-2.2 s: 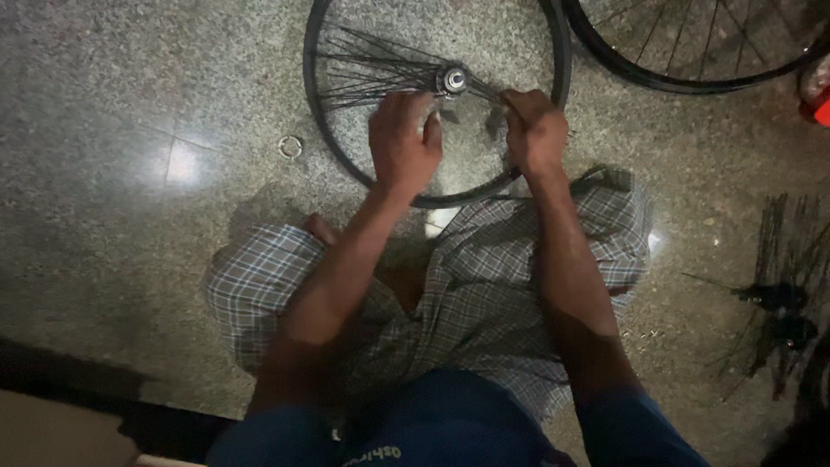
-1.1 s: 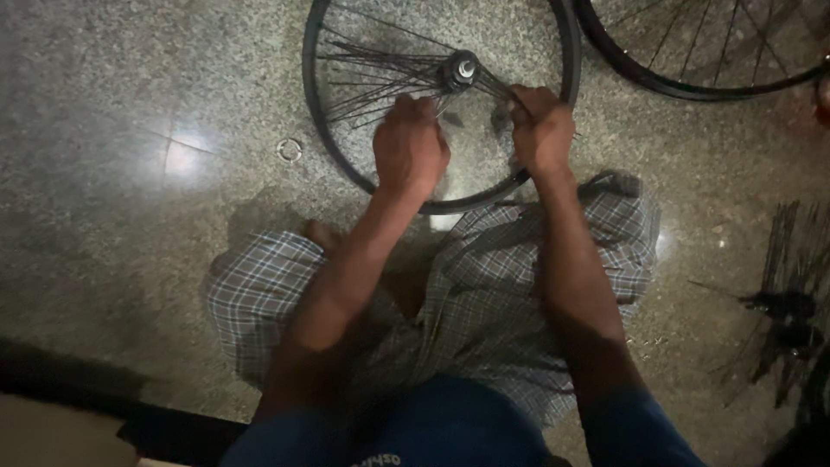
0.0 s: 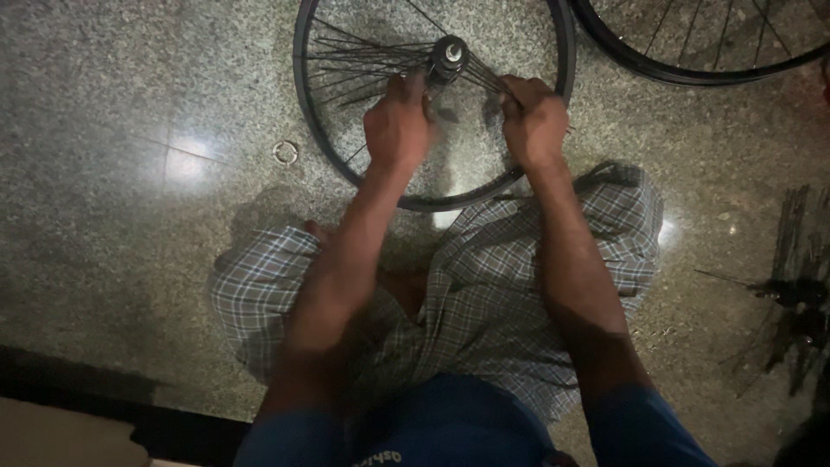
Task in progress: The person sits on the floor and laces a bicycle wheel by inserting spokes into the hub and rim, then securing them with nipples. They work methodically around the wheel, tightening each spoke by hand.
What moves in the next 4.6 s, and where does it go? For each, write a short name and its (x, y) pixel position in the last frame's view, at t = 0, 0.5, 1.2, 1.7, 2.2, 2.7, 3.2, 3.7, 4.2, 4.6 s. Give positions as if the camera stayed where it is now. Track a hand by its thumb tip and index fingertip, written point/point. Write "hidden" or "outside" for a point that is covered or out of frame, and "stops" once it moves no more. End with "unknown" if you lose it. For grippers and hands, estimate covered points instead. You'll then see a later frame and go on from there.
black hub with loose spokes: (449, 57) (446, 56) (448, 51) (452, 51) (447, 48) (450, 52) (453, 56) (459, 56) (467, 50) (462, 49)
left hand: (426, 103)/(419, 77) (449, 120)/(440, 116) (440, 100)/(445, 99) (443, 100)/(444, 100) (445, 94)/(449, 98) (448, 101)/(451, 102) (441, 127)/(448, 117) (443, 213)/(441, 196) (395, 153)/(384, 137) (332, 109)/(318, 107)
right hand: (505, 98)/(504, 78) (507, 98)/(502, 77) (464, 111)/(453, 104) (466, 108)/(454, 113) (449, 128)/(448, 118) (469, 154)/(457, 159) (454, 158)/(450, 153) (461, 154)/(460, 152) stops

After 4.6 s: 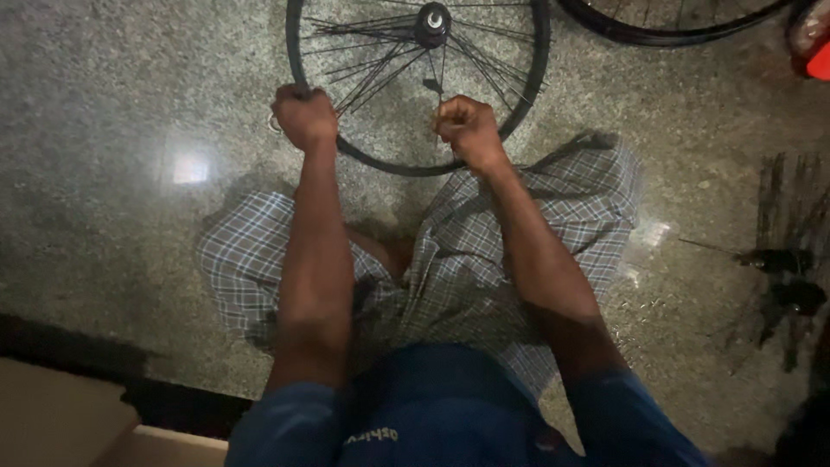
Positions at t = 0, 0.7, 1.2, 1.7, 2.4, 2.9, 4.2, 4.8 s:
black bicycle rim: (418, 39) (406, 48) (441, 40) (463, 36) (457, 38) (415, 50) (403, 51) (412, 53)
left hand: (315, 93)/(302, 92) (287, 79)/(283, 86) (290, 73)/(284, 85) (291, 67)/(290, 77) (311, 47)/(296, 83) (283, 23)/(280, 55) (269, 34)/(274, 43) (296, 44)/(279, 41)

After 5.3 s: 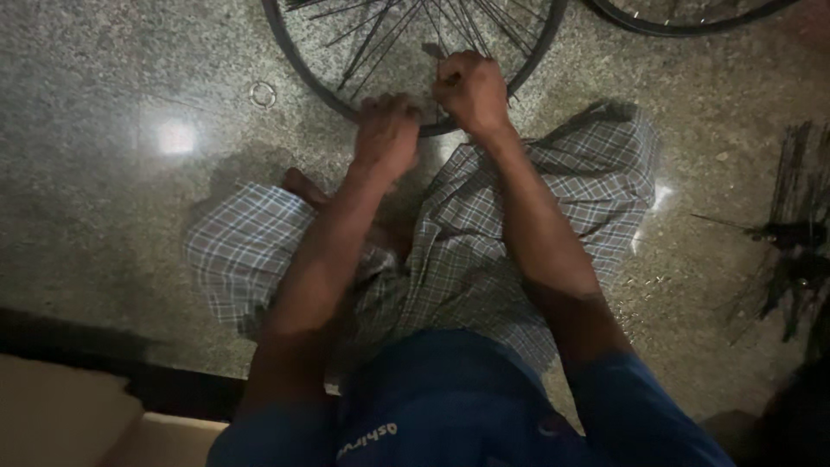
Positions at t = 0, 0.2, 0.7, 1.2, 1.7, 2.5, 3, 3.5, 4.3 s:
black bicycle rim: (414, 4) outside outside outside (391, 14) (383, 18) (372, 12) (376, 9) (369, 9)
black hub with loose spokes: hidden outside outside outside (412, 12) (414, 28) (396, 26) (408, 29) (402, 25)
left hand: (412, 153)/(411, 122) (423, 143)/(426, 116) (442, 116)/(440, 109) (425, 122)/(417, 130) (419, 141)/(411, 141) (422, 136)/(421, 149) (429, 126)/(421, 126) (437, 124)/(431, 122) (428, 123)/(419, 124)
right hand: (441, 84)/(445, 78) (440, 89)/(450, 82) (439, 94)/(438, 88) (455, 101)/(451, 87) (456, 110)/(454, 96) (452, 108)/(458, 105) (449, 118)/(452, 96) (657, 191)/(683, 183) (660, 311)/(681, 324)

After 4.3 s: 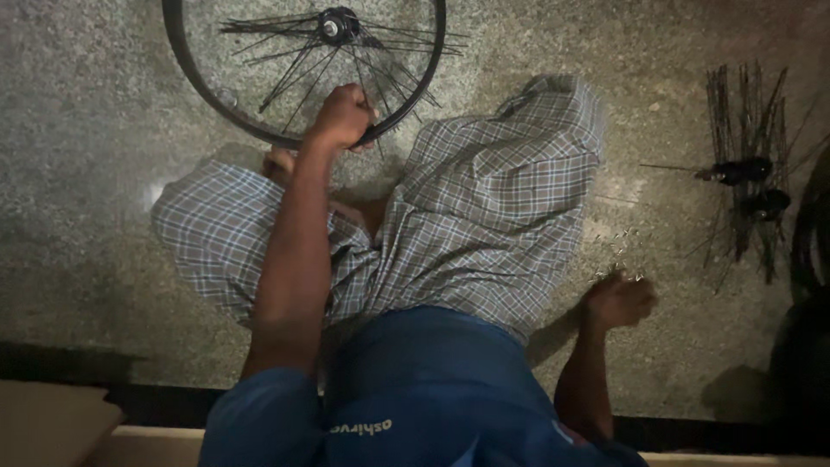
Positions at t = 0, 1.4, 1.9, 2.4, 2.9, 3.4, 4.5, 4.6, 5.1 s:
black bicycle rim: (305, 14) (289, 10) (293, 9) (285, 0) (273, 9) (269, 19) (272, 32) (272, 34) (278, 35)
black hub with loose spokes: (337, 26) (332, 18) (333, 22) (325, 12) (311, 13) (308, 16) (313, 24) stops
handful of small silver spoke nipples: (625, 270) (638, 60) (482, 29) (469, 54) stops
left hand: (376, 114)/(368, 117) (368, 89)/(365, 95) (373, 103)/(363, 102) (372, 89)/(364, 93) (365, 87)/(358, 90) stops
right hand: (625, 271)/(649, 283) (630, 40)/(643, 33) (455, 16)/(470, 27) (509, 62)/(497, 67) (412, 131)/(409, 124) (386, 135)/(386, 132) (388, 132)/(381, 127) (391, 129)/(383, 126) (402, 127)/(382, 131)

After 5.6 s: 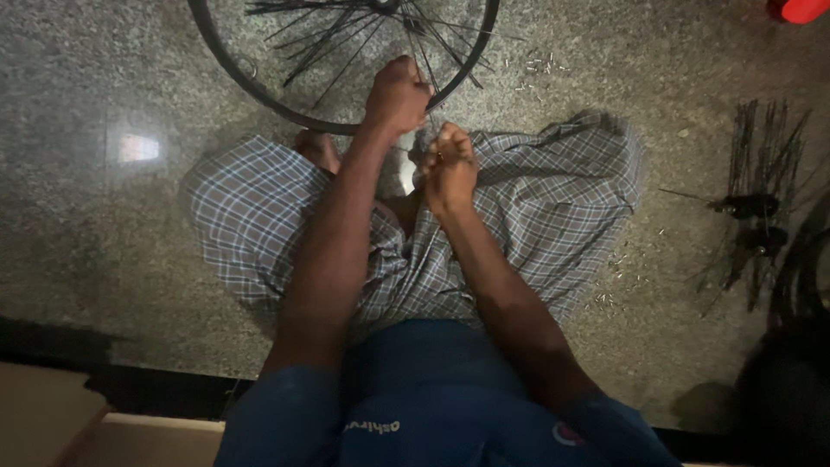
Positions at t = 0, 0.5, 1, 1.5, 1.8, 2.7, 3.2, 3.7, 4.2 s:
black bicycle rim: (342, 4) outside outside outside outside outside outside outside outside
black hub with loose spokes: (383, 3) outside outside outside outside stops
left hand: (429, 85)/(416, 84) (438, 105)/(420, 72) (447, 102)/(435, 100) (447, 94)/(433, 105) (447, 96)/(431, 102) (416, 118)/(399, 102) (423, 106)/(424, 76) (435, 101)/(426, 86) (430, 101)/(424, 83)
right hand: (447, 130)/(444, 128) (437, 129)/(433, 127) (445, 125)/(442, 116) (440, 123)/(438, 115) (443, 130)/(443, 120) (448, 128)/(455, 125) (464, 120)/(469, 109) (453, 113)/(453, 107) (446, 112)/(444, 109)

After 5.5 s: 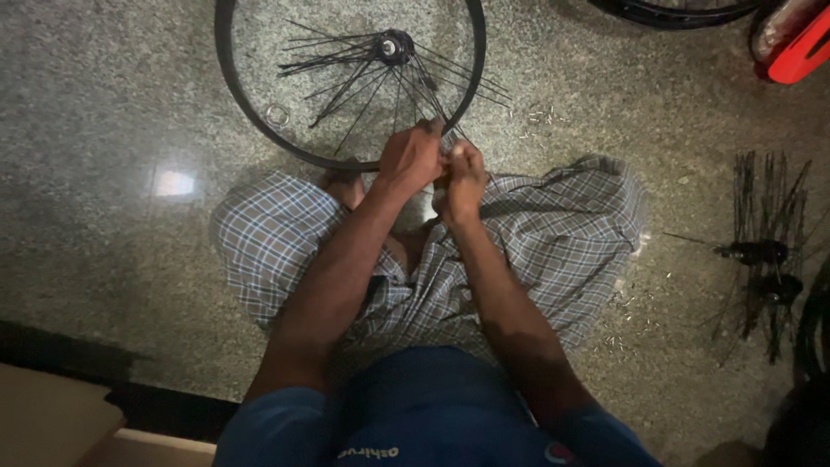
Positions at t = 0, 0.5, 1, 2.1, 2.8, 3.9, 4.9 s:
black bicycle rim: (350, 39) (353, 40) (370, 47) (381, 65) (369, 48) stops
black hub with loose spokes: (394, 47) (396, 49) (395, 45) (387, 49) (350, 61) (376, 37) (372, 35)
left hand: (441, 159)/(436, 130) (442, 158)/(438, 133) (428, 165)/(425, 155) (427, 187)/(426, 184) (424, 131)/(403, 128) (425, 104)/(411, 102) (424, 110)/(412, 106)
right hand: (460, 152)/(455, 147) (457, 148)/(452, 141) (478, 159)/(480, 155) (443, 83)/(448, 83) (413, 87)/(423, 85) (420, 104)/(416, 101) (427, 89)/(431, 91)

